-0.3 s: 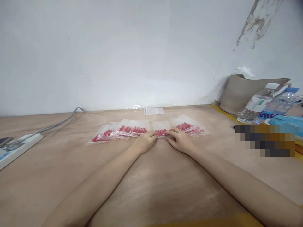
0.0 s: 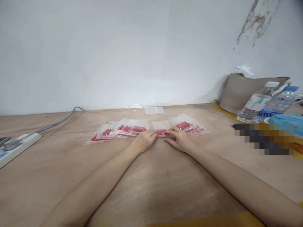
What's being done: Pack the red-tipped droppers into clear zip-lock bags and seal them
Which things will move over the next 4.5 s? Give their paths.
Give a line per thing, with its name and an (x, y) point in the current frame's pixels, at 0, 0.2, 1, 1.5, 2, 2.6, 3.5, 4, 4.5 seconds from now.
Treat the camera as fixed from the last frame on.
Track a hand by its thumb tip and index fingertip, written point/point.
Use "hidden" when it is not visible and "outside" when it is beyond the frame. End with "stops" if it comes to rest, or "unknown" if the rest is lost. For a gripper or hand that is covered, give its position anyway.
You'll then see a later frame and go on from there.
clear zip-lock bag of red-tipped droppers: (161, 129) (161, 128) (162, 128) (162, 129) (153, 123) (144, 125) stops
clear zip-lock bag of red-tipped droppers: (180, 123) (180, 123) (180, 123) (180, 123) (180, 124) (170, 127) (165, 128) stops
left hand: (156, 136)/(158, 136) (156, 136)/(157, 137) (156, 136)/(155, 138) (156, 136)/(156, 137) (148, 129)/(155, 125) (157, 138)/(157, 137) (162, 136)/(159, 139) stops
right hand: (166, 139)/(165, 133) (163, 137)/(161, 135) (175, 134)/(172, 136) (176, 133)/(175, 136) (178, 133)/(177, 129) (172, 134)/(167, 133) (173, 138)/(170, 136) (163, 135)/(164, 138) (169, 135)/(169, 138)

